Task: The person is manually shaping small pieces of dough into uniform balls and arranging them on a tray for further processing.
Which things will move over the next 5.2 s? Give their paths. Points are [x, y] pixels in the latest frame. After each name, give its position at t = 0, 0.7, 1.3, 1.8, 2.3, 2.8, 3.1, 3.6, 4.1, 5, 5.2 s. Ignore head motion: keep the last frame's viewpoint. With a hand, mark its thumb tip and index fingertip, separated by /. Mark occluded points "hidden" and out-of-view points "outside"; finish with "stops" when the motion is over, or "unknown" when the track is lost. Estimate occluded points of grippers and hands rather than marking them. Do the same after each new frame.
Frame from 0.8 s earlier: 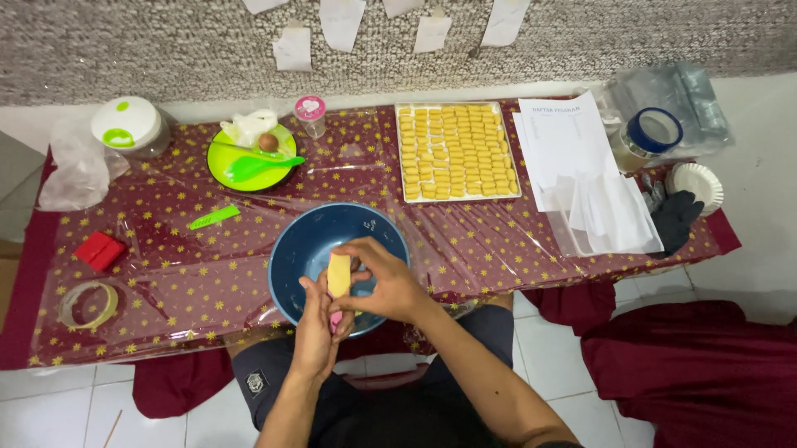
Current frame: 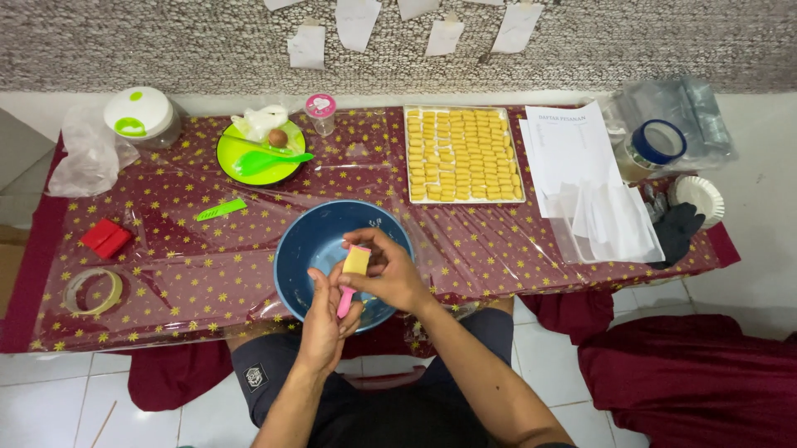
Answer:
pink plastic dough mold: [350, 284] [352, 283] [348, 289] [352, 291] [349, 300] [350, 307] [339, 313] [330, 307] [311, 254] [328, 257] [327, 252]
small molded yellow dough piece: [356, 261] [363, 251] [361, 260] [359, 268] [354, 276] [367, 288] [407, 206] hidden hidden hidden hidden
left hand: [314, 270]/[365, 254] [319, 267]/[355, 247] [335, 271]/[357, 259] [338, 279]/[361, 266] [334, 291]/[355, 279] [339, 308]/[359, 294] [329, 312]/[352, 299] [321, 311]/[341, 300] [312, 263]/[299, 233] [336, 295]/[342, 271] [349, 289]/[345, 274]
right hand: [342, 279]/[345, 241] [341, 256]/[347, 228] [336, 252]/[339, 227] [339, 242]/[339, 227] [347, 266]/[355, 263] [370, 287]/[359, 285] [409, 214]/[407, 212] [439, 154]/[427, 143] [341, 299]/[334, 273] [340, 289]/[342, 282] [341, 273]/[338, 268]

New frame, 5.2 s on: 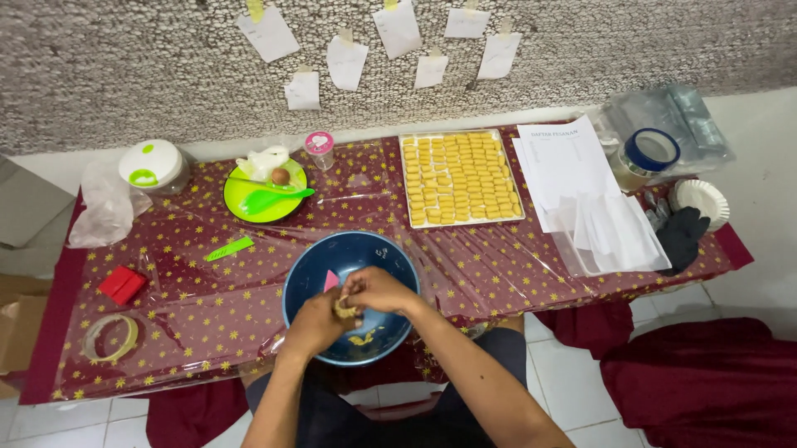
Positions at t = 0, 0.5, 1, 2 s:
pink plastic dough mold: [330, 283] [345, 281] [332, 285] [368, 296]
lump of yellow dough: [345, 309] [358, 300] [367, 292] hidden
left hand: [354, 318]/[349, 303] [361, 306]/[356, 307] [346, 317]/[348, 302] [308, 349]/[287, 288]
right hand: [345, 303]/[341, 298] [358, 301]/[355, 295] [373, 292]/[367, 285] [313, 391]/[275, 337]

